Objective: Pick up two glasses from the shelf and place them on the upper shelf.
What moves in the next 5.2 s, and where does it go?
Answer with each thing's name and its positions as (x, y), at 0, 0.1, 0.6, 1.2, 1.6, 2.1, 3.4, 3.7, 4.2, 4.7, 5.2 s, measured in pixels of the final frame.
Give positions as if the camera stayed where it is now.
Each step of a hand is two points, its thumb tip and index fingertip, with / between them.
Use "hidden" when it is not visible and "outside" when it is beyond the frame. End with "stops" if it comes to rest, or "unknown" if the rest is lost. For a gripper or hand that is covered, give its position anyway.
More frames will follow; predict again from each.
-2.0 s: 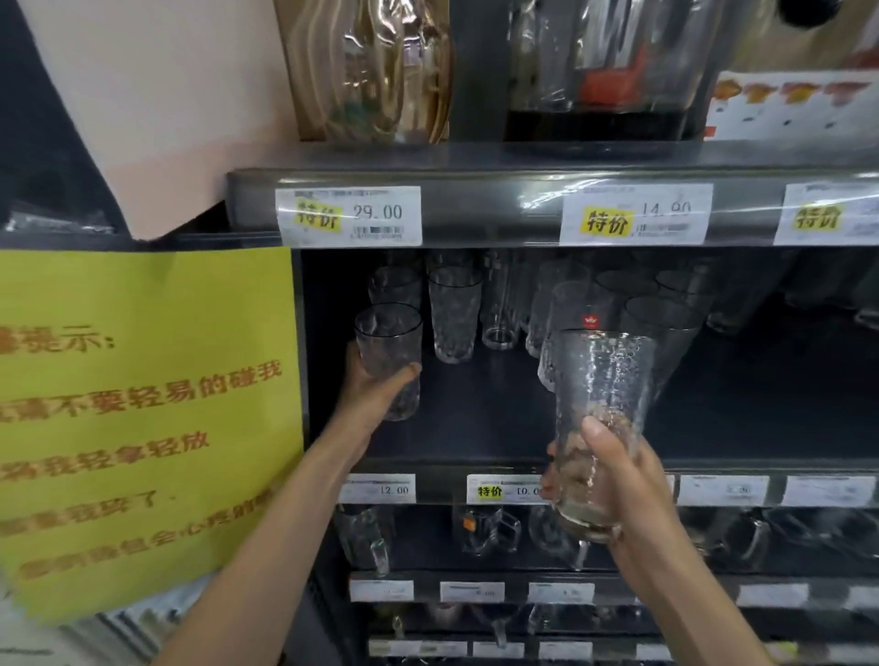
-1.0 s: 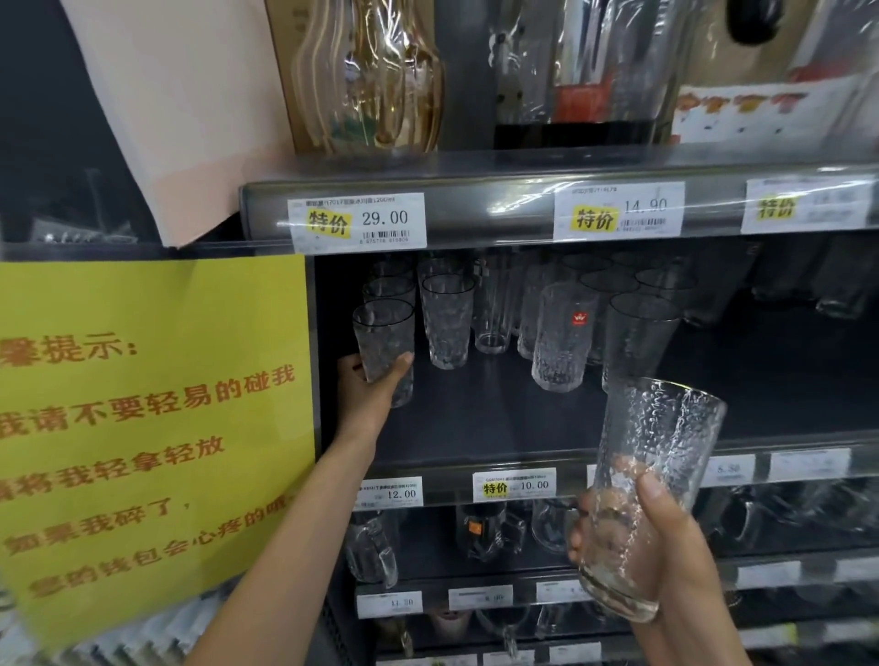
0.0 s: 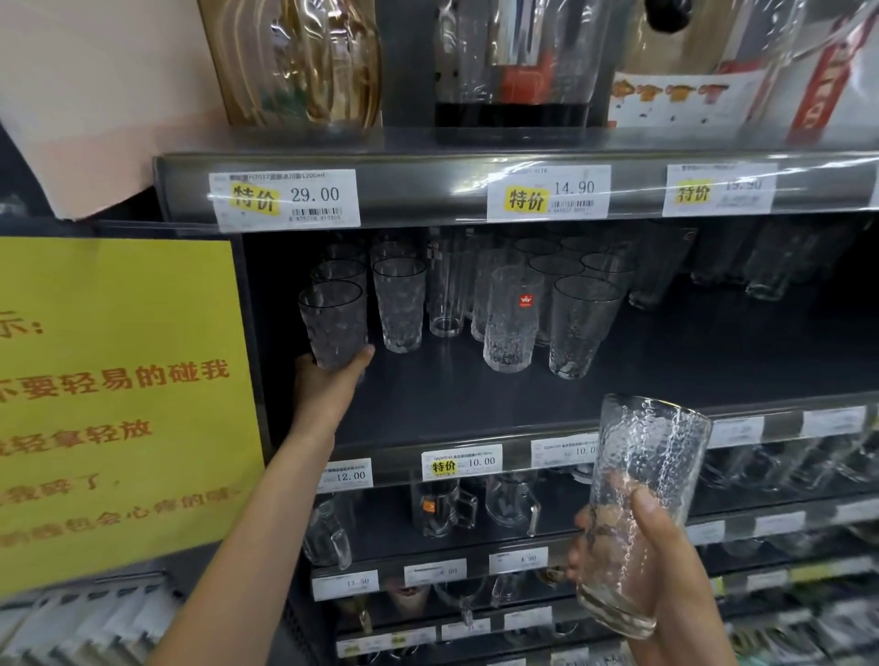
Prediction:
tall hammered glass with gold rim: (640, 514) (667, 504) (869, 425) (779, 310) (712, 294) (690, 281) stops
left hand: (372, 347)/(351, 346) (386, 359)/(360, 357) (641, 381)/(647, 380) (718, 385)/(654, 371) (710, 386)/(655, 370) (693, 387)/(652, 368) (695, 386)/(657, 370) (678, 378)/(682, 379) (866, 325)/outside outside (830, 285)/(813, 288)
right hand: (632, 510)/(582, 497) (659, 501)/(602, 488) (851, 412)/(790, 404) (745, 330)/(756, 306) (685, 311)/(700, 287) (663, 312)/(687, 288) (669, 310)/(687, 290) (722, 341)/(720, 319) outside outside outside

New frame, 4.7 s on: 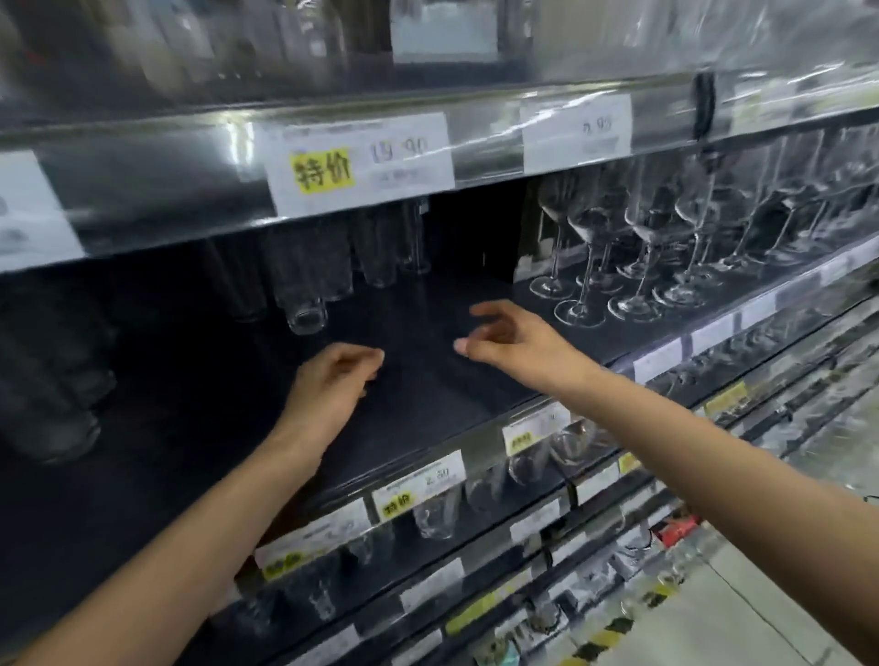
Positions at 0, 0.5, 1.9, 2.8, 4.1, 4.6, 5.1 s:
clear faceted straight glass: (297, 282) (296, 274) (290, 292) (218, 449) hidden hidden hidden
straight glass with red and white stickers: (415, 236) (415, 236) (450, 252) (464, 354) hidden hidden hidden
left hand: (376, 352)/(380, 355) (337, 311)/(321, 317) (334, 330)/(301, 327) (305, 433)/(255, 432) unknown
right hand: (455, 342)/(467, 316) (434, 279)/(448, 270) (428, 281)/(448, 261) (445, 376)/(411, 378) unknown

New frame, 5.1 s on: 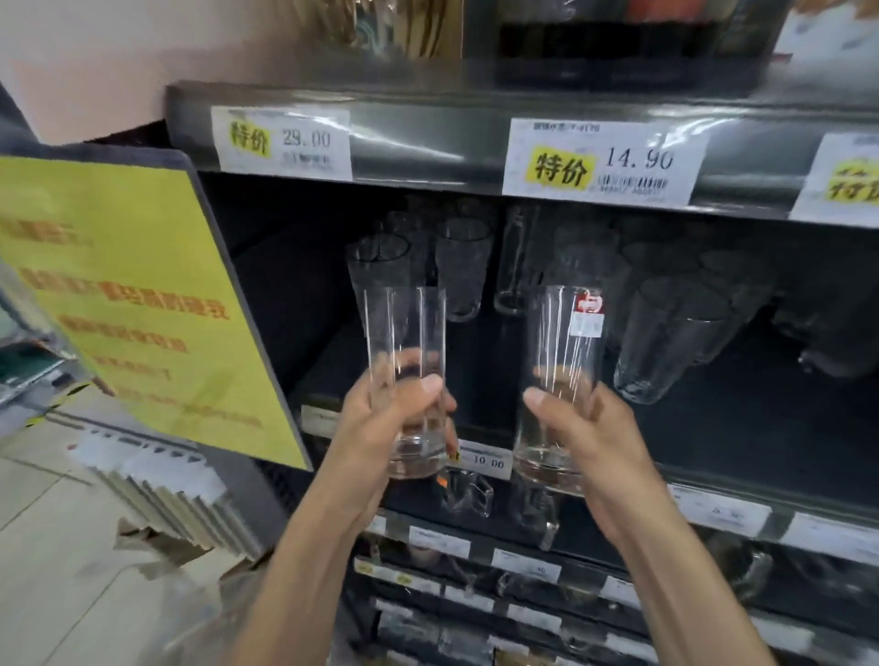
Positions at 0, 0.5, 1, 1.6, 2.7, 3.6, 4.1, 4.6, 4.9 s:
clear faceted straight glass: (409, 380) (382, 327) (392, 343) (391, 345) (389, 341) (402, 354) (658, 428) outside outside
straight glass with red and white stickers: (559, 389) (507, 340) (505, 340) (512, 309) (516, 282) stops
left hand: (437, 381)/(431, 363) (407, 334)/(410, 321) (415, 356)/(412, 334) (413, 356)/(415, 337) (413, 350)/(413, 341) (430, 363)/(440, 348) (716, 445)/(676, 407) outside outside/(866, 384)
right hand: (518, 392)/(527, 378) (469, 357)/(521, 337) (474, 381)/(531, 363) (494, 353)/(533, 354) (509, 329)/(529, 348) (572, 419)/(584, 424) (816, 509)/(818, 501) outside outside

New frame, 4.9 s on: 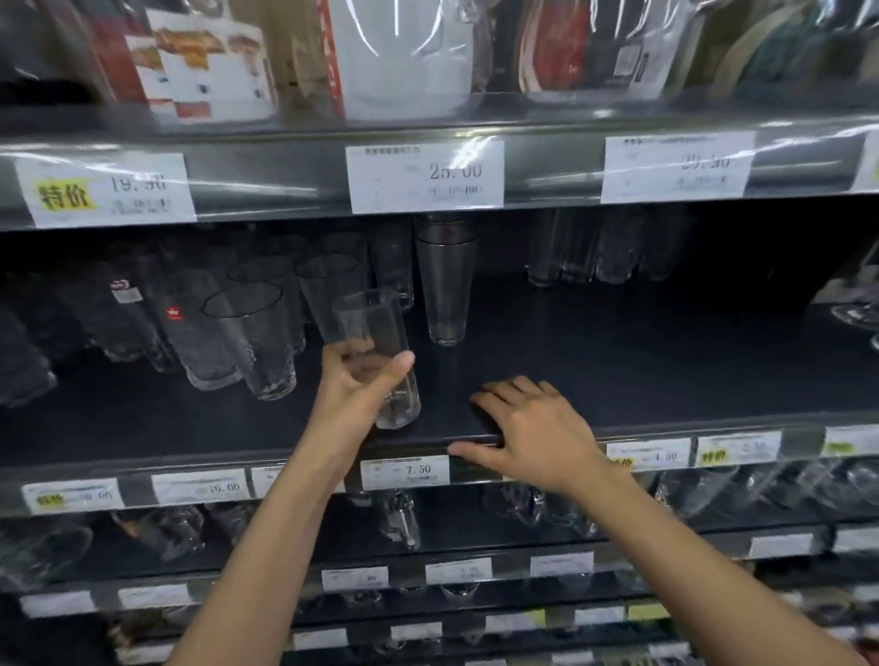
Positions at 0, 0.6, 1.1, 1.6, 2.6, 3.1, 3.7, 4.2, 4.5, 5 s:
clear faceted straight glass: (380, 358) (390, 350) (391, 334) (395, 303) (395, 294) (394, 291) stops
left hand: (408, 353)/(374, 340) (419, 369)/(371, 341) (401, 360)/(379, 365) (398, 335)/(373, 329) (394, 323)/(376, 341) (392, 320)/(376, 343) (392, 319)/(376, 342) (392, 319)/(379, 343) (389, 325)/(383, 345) (454, 371)/(455, 380)
right hand: (453, 441)/(480, 401) (456, 440)/(480, 396) (454, 439)/(480, 397) (452, 437)/(480, 398) (453, 440)/(479, 399) (453, 439)/(479, 398) (452, 439)/(478, 398) (449, 440)/(475, 394) (448, 440)/(474, 393) (543, 361)/(550, 353)

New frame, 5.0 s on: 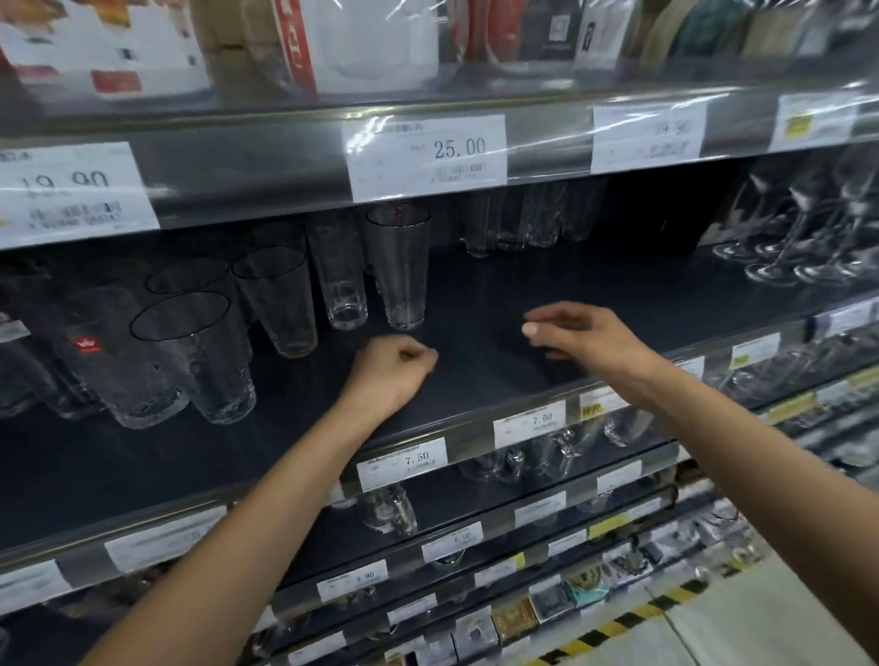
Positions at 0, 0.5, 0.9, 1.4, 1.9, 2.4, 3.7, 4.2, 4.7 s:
clear faceted glass with barcode label: (511, 217) (511, 217) (511, 217) (513, 208) (505, 205) (521, 216) (580, 358) outside outside
short hammered glass with gold rim: (581, 209) (581, 209) (581, 209) (589, 200) (583, 200) (602, 210) (671, 289) (497, 479) outside
left hand: (431, 355)/(436, 363) (600, 289)/(569, 286) (563, 258)/(532, 253) (530, 235)/(530, 245) (526, 225)/(523, 240) (545, 236)/(537, 248) (649, 325)/(578, 311) outside/(297, 586) unknown
right hand: (523, 331)/(524, 322) (637, 290)/(635, 295) (624, 248)/(618, 249) (587, 224)/(599, 207) (570, 217)/(577, 204) (590, 227)/(602, 210) (695, 299)/(620, 316) (567, 535)/(424, 509) outside

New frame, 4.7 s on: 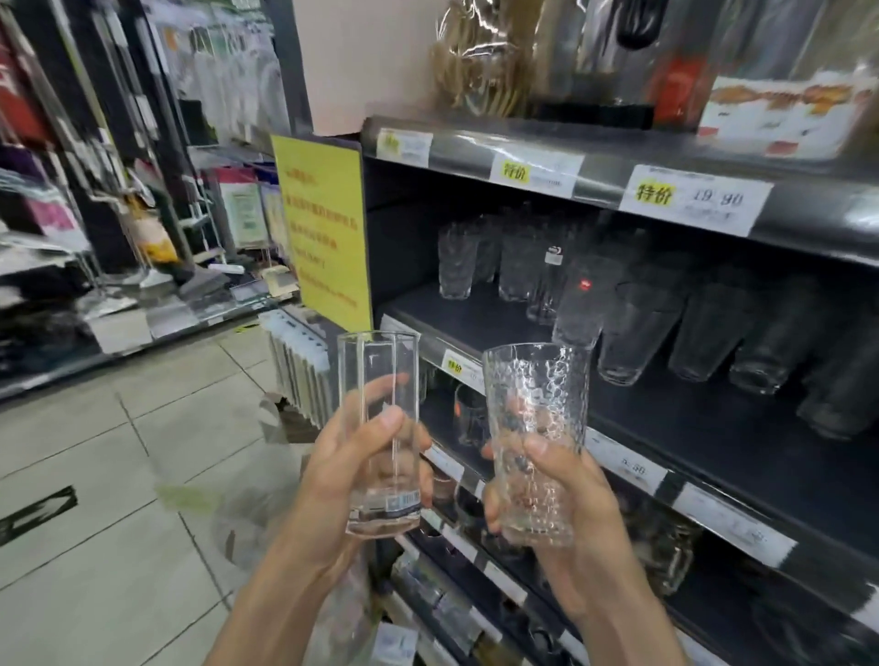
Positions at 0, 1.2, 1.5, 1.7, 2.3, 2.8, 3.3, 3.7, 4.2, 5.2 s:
clear faceted glass with barcode label: (380, 433) (508, 309) (504, 303) (499, 295) (499, 301) (499, 299) (499, 301) (493, 299) (645, 373) (806, 431)
short hammered glass with gold rim: (537, 444) (628, 346) (657, 344) (684, 358) (690, 355) (693, 354) (694, 356) (691, 354) (708, 349) (708, 349)
left hand: (407, 418)/(406, 384) (526, 319)/(540, 313) (524, 311)/(541, 307) (522, 302)/(539, 300) (520, 312)/(536, 303) (519, 314)/(537, 302) (520, 315)/(537, 304) (514, 301)/(538, 299) (679, 378)/(669, 358) (808, 463)/(738, 407)
right hand: (510, 460)/(489, 438) (616, 361)/(636, 360) (634, 358)/(687, 350) (646, 373)/(707, 372) (652, 368)/(712, 363) (653, 369)/(715, 363) (652, 368)/(716, 366) (667, 397)/(739, 393) (814, 515)/(862, 524) (851, 589)/outside

